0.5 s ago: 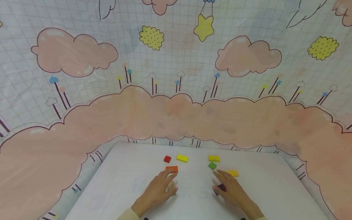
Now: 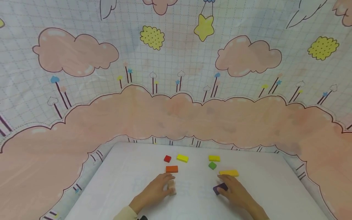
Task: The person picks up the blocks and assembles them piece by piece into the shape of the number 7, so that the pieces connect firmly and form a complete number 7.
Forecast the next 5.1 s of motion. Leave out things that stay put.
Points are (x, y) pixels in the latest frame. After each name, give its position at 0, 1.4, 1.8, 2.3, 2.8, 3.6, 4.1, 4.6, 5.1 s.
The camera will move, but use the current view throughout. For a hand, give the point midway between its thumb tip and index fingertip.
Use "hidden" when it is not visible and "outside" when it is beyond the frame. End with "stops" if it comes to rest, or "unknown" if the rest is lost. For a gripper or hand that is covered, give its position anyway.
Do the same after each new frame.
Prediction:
natural wood block: (172, 188) (171, 189) (171, 190) (171, 189) (170, 189) (175, 186) (178, 185) (181, 185) (184, 187)
purple block: (221, 188) (221, 190) (221, 190) (221, 190) (222, 188) (219, 180) (215, 177) (211, 177) (208, 177)
left hand: (172, 184) (168, 188) (167, 190) (168, 189) (167, 189) (171, 186) (174, 186) (177, 186) (180, 188)
right hand: (213, 182) (217, 189) (217, 191) (217, 190) (218, 188) (215, 180) (211, 177) (208, 177) (204, 177)

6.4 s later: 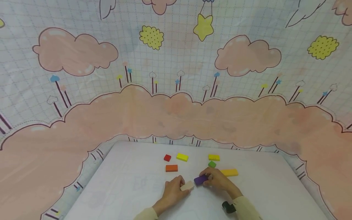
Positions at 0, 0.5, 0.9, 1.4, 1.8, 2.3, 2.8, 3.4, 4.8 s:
natural wood block: (188, 186) (188, 187) (189, 188) (189, 188) (189, 187) (189, 187) (189, 188) (189, 189) (195, 194)
left hand: (184, 188) (184, 189) (185, 189) (185, 189) (182, 188) (181, 188) (181, 189) (181, 191) (188, 198)

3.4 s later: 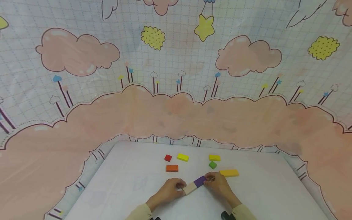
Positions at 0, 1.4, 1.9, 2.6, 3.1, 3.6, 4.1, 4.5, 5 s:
natural wood block: (190, 188) (195, 194) (195, 195) stops
left hand: (182, 190) (188, 198) (189, 199) (193, 190) stops
right hand: (201, 180) (200, 179) (200, 180) (199, 180) (199, 180) (200, 179) (206, 170) (211, 166) (215, 162)

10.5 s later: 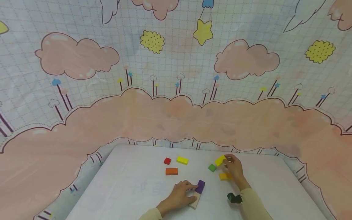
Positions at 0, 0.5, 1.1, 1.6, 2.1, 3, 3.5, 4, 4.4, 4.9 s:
short yellow block: (221, 161) (220, 162) (218, 164) (216, 168) (213, 170) (208, 177) (207, 177) (205, 176) stops
right hand: (221, 158) (220, 158) (219, 161) (216, 165) (212, 167) (207, 173) (206, 174) (204, 172) stops

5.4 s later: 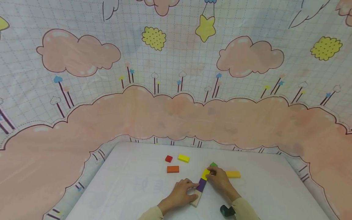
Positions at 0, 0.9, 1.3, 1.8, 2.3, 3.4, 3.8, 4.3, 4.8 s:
natural wood block: (196, 198) (194, 207) (193, 204) (192, 207) stops
purple block: (201, 185) (199, 193) (199, 189) (199, 190) stops
left hand: (195, 191) (193, 199) (193, 196) (194, 191) (196, 188) stops
right hand: (203, 173) (201, 179) (200, 177) (201, 177) (200, 179) (207, 172) (214, 171) (224, 172) (232, 174)

